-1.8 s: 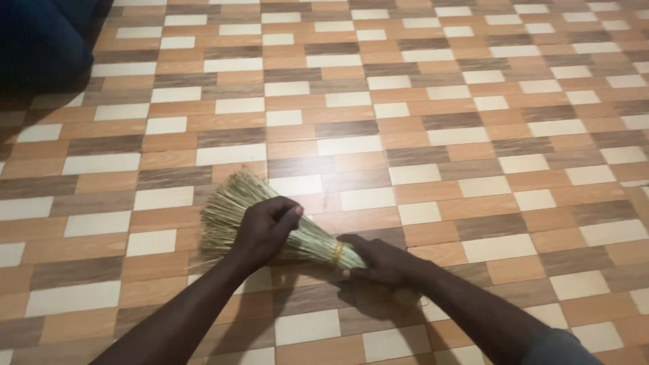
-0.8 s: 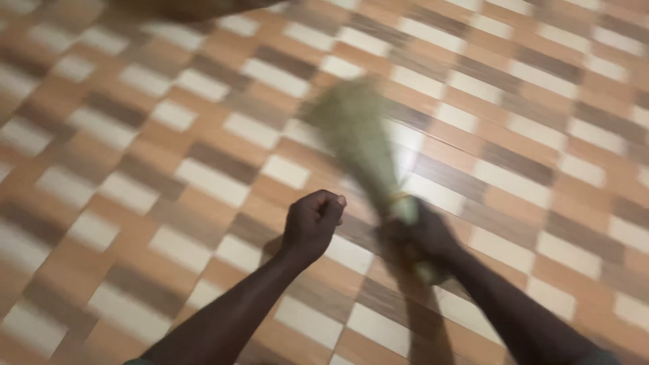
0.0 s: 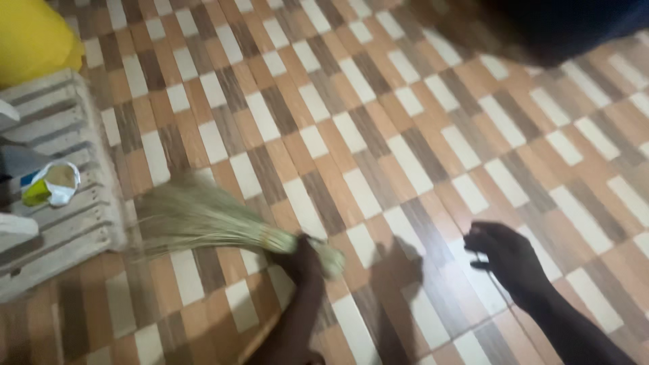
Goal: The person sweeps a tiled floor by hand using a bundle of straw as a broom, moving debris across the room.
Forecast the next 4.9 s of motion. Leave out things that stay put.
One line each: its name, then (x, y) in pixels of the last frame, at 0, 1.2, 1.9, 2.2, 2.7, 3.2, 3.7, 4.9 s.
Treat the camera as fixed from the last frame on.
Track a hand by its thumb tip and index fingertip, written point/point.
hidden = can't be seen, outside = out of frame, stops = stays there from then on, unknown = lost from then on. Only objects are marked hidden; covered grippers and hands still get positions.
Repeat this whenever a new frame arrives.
straw hand broom: (238, 229) (389, 175) (383, 208) (200, 152) (426, 154) (373, 100) (423, 130) outside
left hand: (330, 213)/(304, 199) (377, 238)/(358, 187) (377, 266)/(353, 229) (268, 195)/(236, 184) (429, 210)/(415, 192) (391, 160)/(382, 159) (430, 181)/(418, 168) (476, 238)/(476, 215)
right hand: (474, 230)/(466, 221) (481, 233)/(473, 227) (466, 244)/(458, 238) (494, 253)/(482, 246) (508, 283)/(496, 273) (566, 312)/(554, 309) (480, 285)/(468, 284) (614, 364)/outside

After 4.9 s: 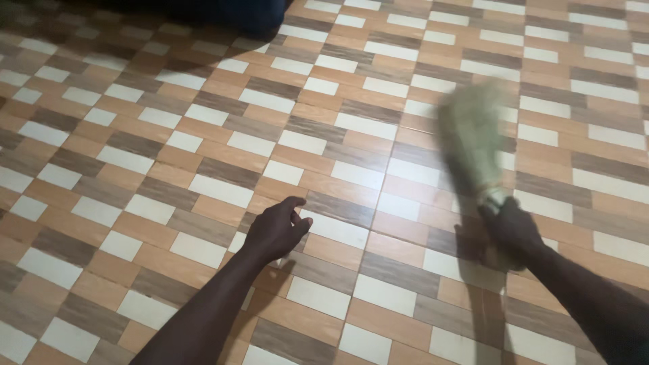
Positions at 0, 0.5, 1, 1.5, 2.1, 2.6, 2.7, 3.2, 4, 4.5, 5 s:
straw hand broom: (481, 172) (429, 204) (307, 239) (493, 151) (348, 223) (526, 184) (442, 173) (306, 227) (73, 284) (177, 232) outside
left hand: (310, 221)/(301, 201) (315, 207)/(319, 190) (305, 209)/(311, 197) (285, 221)/(290, 208) (332, 223)/(333, 213) (295, 232)/(296, 223) (309, 230)/(308, 219) (282, 267)/(273, 272) (137, 305)/(121, 306) (185, 284)/(174, 260) (71, 336)/(29, 344)
right hand: (466, 211)/(490, 211) (462, 243)/(470, 226) (341, 283)/(341, 253) (461, 195)/(467, 195) (390, 262)/(387, 243) (484, 200)/(506, 206) (426, 212)/(434, 219) (341, 261)/(344, 240) (355, 203)/(351, 206) (313, 197)/(314, 209) (282, 194)/(286, 203)

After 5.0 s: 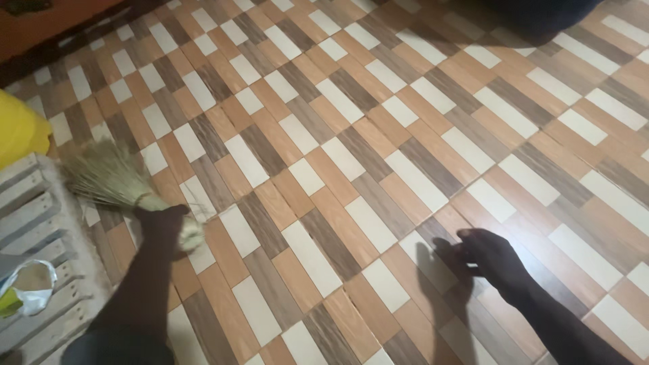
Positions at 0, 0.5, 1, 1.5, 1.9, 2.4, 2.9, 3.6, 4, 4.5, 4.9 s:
straw hand broom: (132, 195) (270, 136) (224, 148) (243, 125) (287, 160) (308, 150) (563, 154) (397, 197) outside (518, 189) outside
left hand: (217, 230)/(188, 215) (278, 198)/(256, 165) (251, 200)/(226, 187) (273, 172)/(261, 172) (327, 200)/(297, 177) (342, 217)/(332, 212) (363, 183)/(360, 173) (377, 174)/(372, 166) (391, 179)/(386, 170) (423, 185)/(418, 176) (398, 188)/(392, 181)
right hand: (468, 233)/(458, 241) (407, 200)/(402, 198) (435, 209)/(427, 204) (359, 179)/(354, 180) (370, 178)/(363, 173) (332, 187)/(337, 159) (552, 183)/(552, 189) (435, 232)/(428, 193) (605, 201)/outside (538, 233)/(546, 209) outside

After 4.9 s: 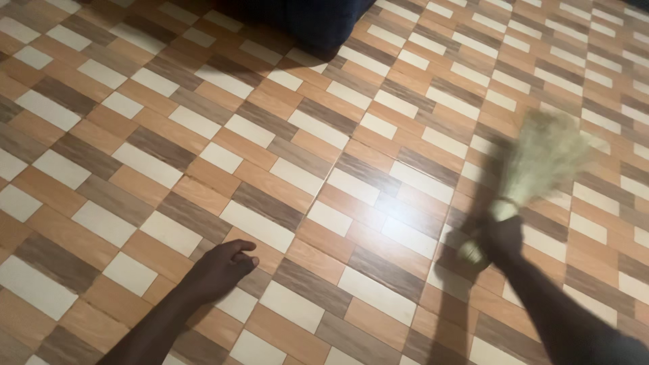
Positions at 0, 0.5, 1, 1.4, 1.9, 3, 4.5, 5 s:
straw hand broom: (515, 189) (448, 202) (286, 268) (405, 191) (33, 255) outside (109, 298) (104, 331)
left hand: (256, 260)/(250, 248) (282, 260)/(279, 243) (262, 257)/(262, 248) (241, 292)/(240, 282) (76, 271)/(74, 273) outside (152, 356)/(91, 333) outside/(99, 364)
right hand: (482, 213)/(490, 220) (441, 243)/(467, 234) (331, 295)/(333, 266) (388, 226)/(397, 233) (172, 247)/(177, 245) (247, 222)/(250, 232) (262, 227)/(261, 230) (245, 247)/(243, 247)

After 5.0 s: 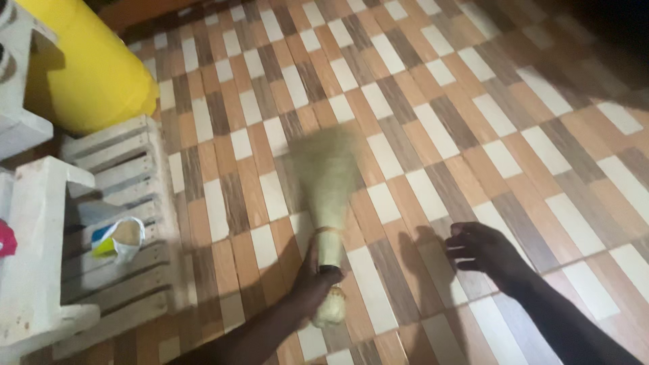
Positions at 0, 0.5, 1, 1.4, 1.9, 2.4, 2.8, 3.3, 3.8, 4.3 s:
straw hand broom: (329, 221) (203, 178) (201, 157) (313, 120) (276, 103) (249, 90) (262, 86) (223, 89) (184, 50) (148, 50)
left hand: (334, 270)/(313, 240) (241, 205)/(218, 193) (235, 176)/(209, 155) (306, 164)/(296, 135) (314, 129)/(312, 114) (286, 111)/(254, 100) (278, 100)/(276, 95) (227, 104)/(218, 95) (213, 54)/(208, 55) (224, 86)/(214, 79)
right hand: (461, 231)/(451, 229) (451, 238)/(441, 237) (427, 229)/(419, 224) (387, 167)/(384, 163) (381, 119)/(381, 124) (339, 67)/(343, 68) (254, 47)/(263, 55) (244, 78)/(247, 74) (296, 64)/(298, 63) (364, 62)/(367, 66)

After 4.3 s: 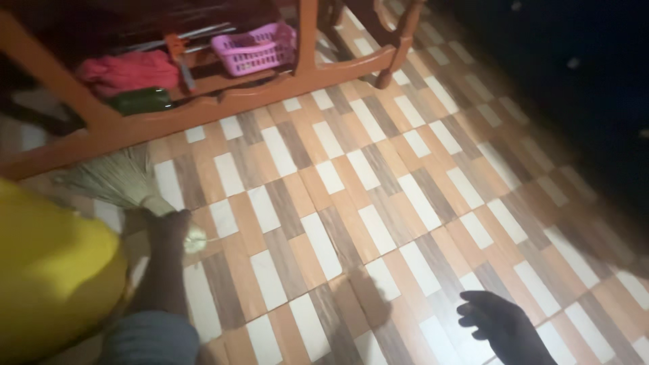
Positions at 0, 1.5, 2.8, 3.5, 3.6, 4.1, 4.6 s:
straw hand broom: (140, 195) (315, 210) (589, 315) (483, 290) (551, 314) (454, 281) (581, 313)
left hand: (245, 238)/(229, 221) (343, 241)/(339, 242) (467, 266)/(446, 227) (476, 258)/(455, 222) (480, 254)/(457, 220) (483, 258)/(463, 224) (506, 293)/(474, 264)
right hand: (474, 309)/(468, 298) (463, 345)/(460, 328) (564, 341)/(555, 349) (500, 355)/(499, 346) (535, 356)/(521, 356) (483, 342)/(490, 329) (537, 337)/(529, 346)

